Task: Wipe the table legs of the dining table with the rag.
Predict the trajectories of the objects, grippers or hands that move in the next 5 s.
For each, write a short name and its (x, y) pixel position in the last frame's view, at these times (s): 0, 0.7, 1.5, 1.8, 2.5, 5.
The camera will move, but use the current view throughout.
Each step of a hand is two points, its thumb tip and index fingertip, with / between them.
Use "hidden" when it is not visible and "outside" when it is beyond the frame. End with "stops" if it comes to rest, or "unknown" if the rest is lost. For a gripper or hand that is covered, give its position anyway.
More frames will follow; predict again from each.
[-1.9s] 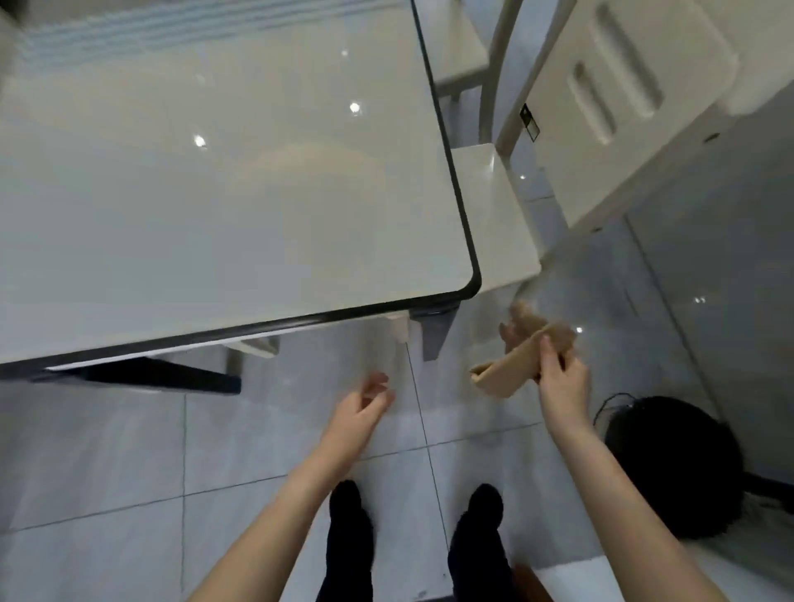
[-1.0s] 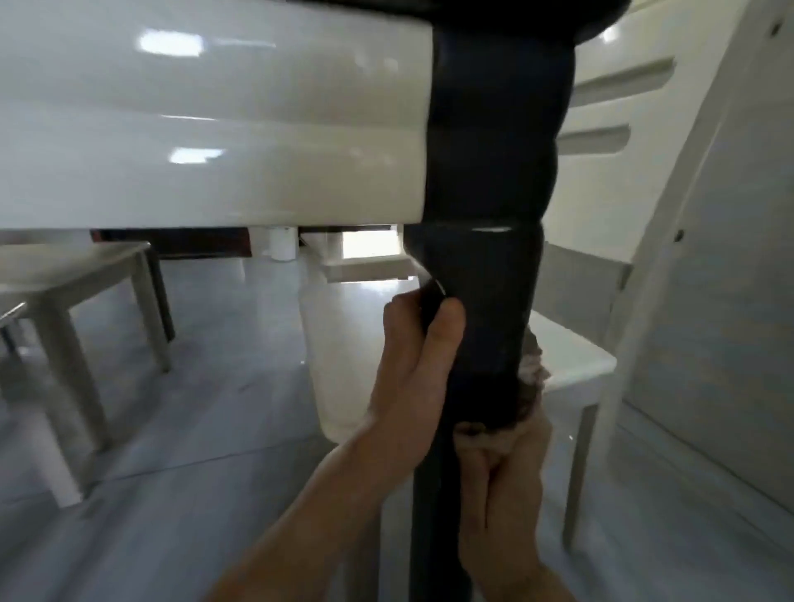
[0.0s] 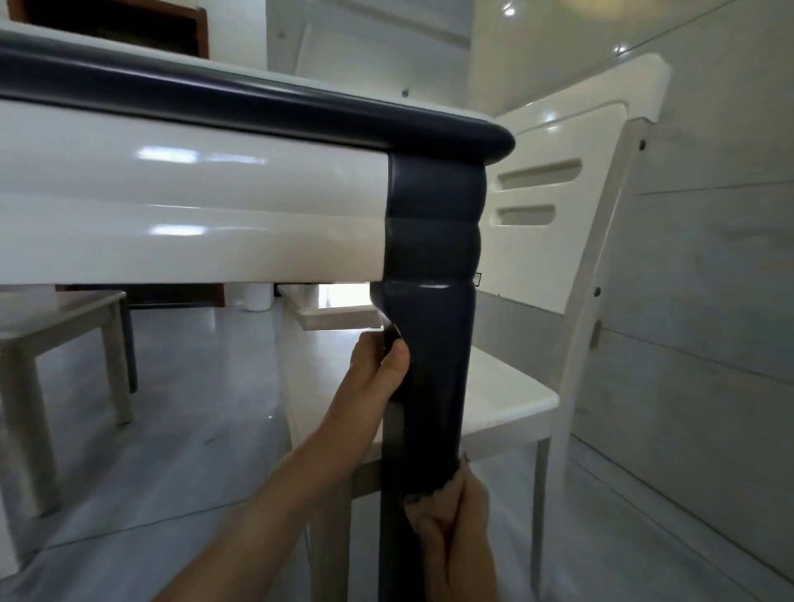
brown cleaning rag: (437, 501) outside outside outside (467, 293) (454, 322)
right hand: (397, 475)/(442, 419) outside outside outside (461, 281)/(438, 294) (466, 263)/(460, 297)

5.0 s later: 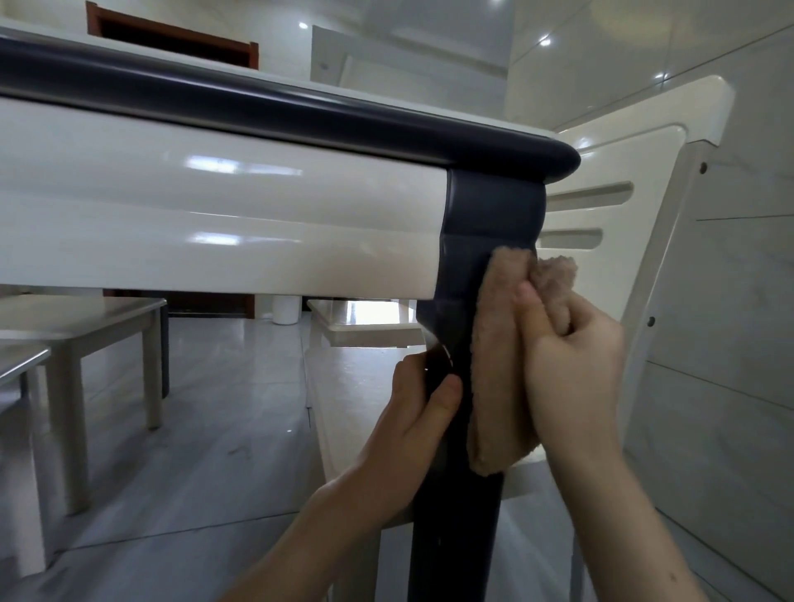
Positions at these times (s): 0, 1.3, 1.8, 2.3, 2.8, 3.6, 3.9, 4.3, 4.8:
brown cleaning rag: (506, 348) (499, 465) outside outside hidden hidden hidden hidden hidden
left hand: (454, 364)/(457, 358) (458, 372)/(458, 353) (454, 368)/(464, 365) outside unknown
right hand: (521, 284)/(514, 320) (496, 451)/(502, 411) outside outside unknown

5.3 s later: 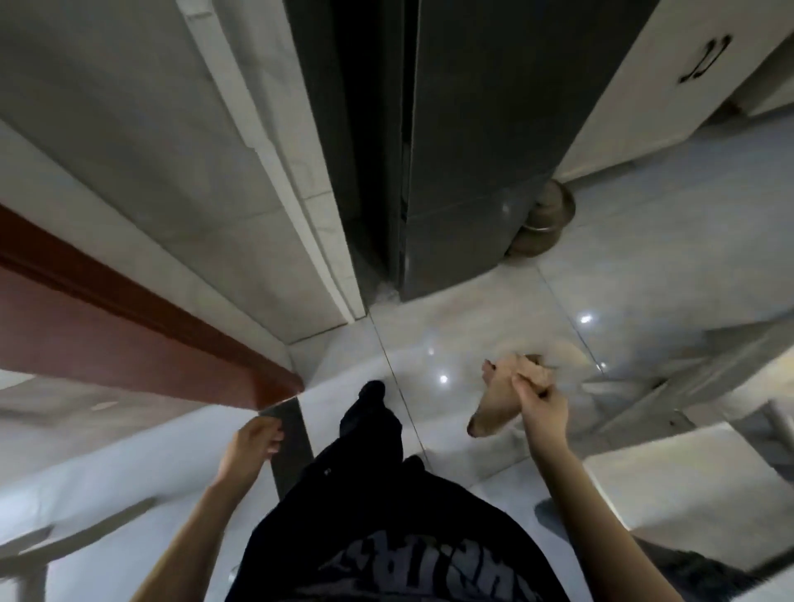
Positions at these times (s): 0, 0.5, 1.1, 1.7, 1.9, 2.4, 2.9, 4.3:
brown cleaning rag: (504, 392) (587, 350) (704, 275) outside outside outside outside outside
left hand: (273, 430)/(283, 433) (430, 225)/(434, 230) (548, 170)/(554, 175) (681, 116)/(691, 116) (739, 94)/(750, 94) outside outside outside
right hand: (517, 378)/(518, 376) (603, 347)/(600, 352) (716, 274)/(709, 275) outside outside outside outside outside

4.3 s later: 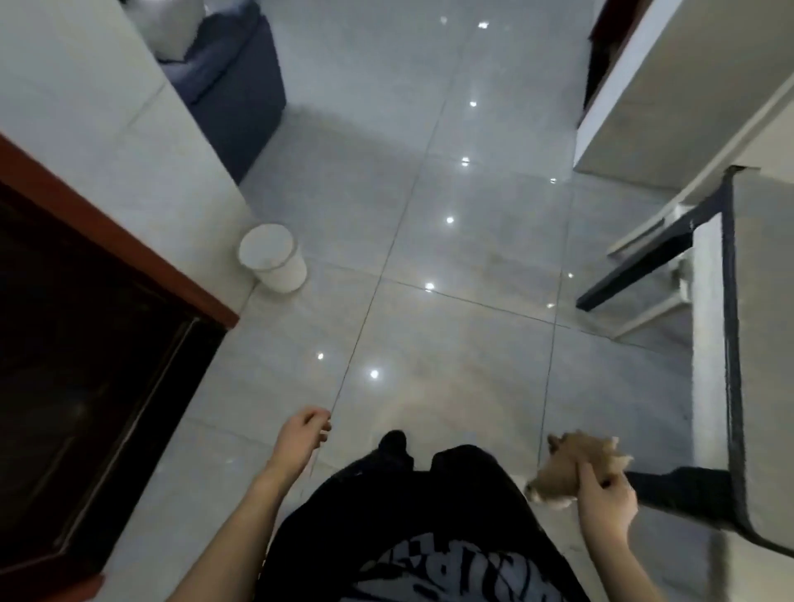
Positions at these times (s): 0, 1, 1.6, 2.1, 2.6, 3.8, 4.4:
brown cleaning rag: (573, 464) (747, 341) outside outside outside outside outside
left hand: (327, 417)/(333, 425) (587, 206)/(593, 208) outside outside outside outside outside
right hand: (584, 465)/(584, 479) (765, 345)/(762, 344) outside outside outside outside outside

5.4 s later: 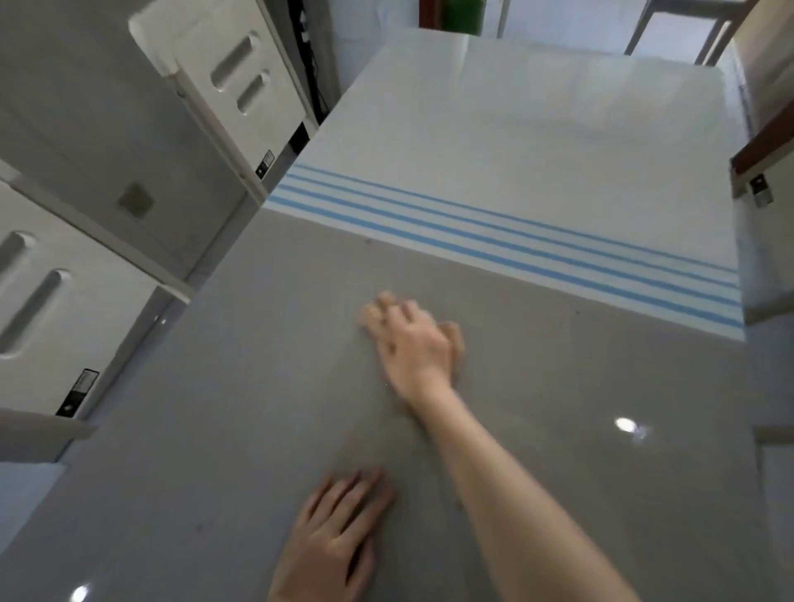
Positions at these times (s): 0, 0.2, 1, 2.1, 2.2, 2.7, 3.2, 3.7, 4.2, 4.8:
brown cleaning rag: (395, 325) (435, 419) outside (498, 594) outside outside (212, 434) (387, 298) (200, 425) (207, 263)
left hand: (372, 529)/(392, 490) (374, 541)/(395, 489) (370, 535)/(390, 484) (287, 551)/(321, 493) (190, 535)/(222, 477) (69, 525)/(87, 470) (68, 525)/(89, 470) (67, 524)/(84, 467) (67, 510)/(93, 462) (68, 512)/(93, 467)
right hand: (385, 331)/(388, 321) (427, 434)/(436, 432) outside (484, 585)/(502, 594) (446, 595)/outside outside (196, 448)/(212, 439) (376, 299)/(390, 300) (200, 433)/(216, 432) (196, 269)/(202, 263)

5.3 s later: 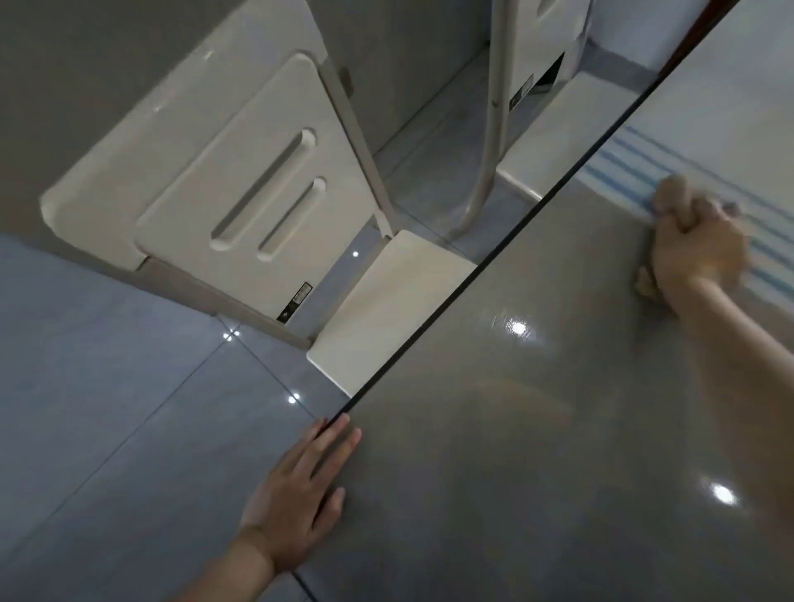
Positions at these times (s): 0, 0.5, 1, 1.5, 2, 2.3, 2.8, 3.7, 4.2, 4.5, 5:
brown cleaning rag: (677, 221) outside (579, 293) outside outside outside outside (318, 568) (320, 552) (319, 532) (303, 522)
left hand: (342, 484)/(356, 426) (339, 488)/(353, 429) (340, 486)/(353, 429) (339, 490)/(356, 434) outside/(224, 576) outside (272, 511)/(290, 498) (348, 436)/(351, 456) (352, 433)/(357, 448) (345, 438)/(345, 454) (339, 445)/(343, 456)
right hand: (671, 210)/(692, 210) (485, 589)/(470, 593) (562, 307)/(574, 306) outside outside outside outside (314, 567)/(311, 581) (313, 556)/(312, 564) (318, 526)/(313, 539) (300, 521)/(298, 516)

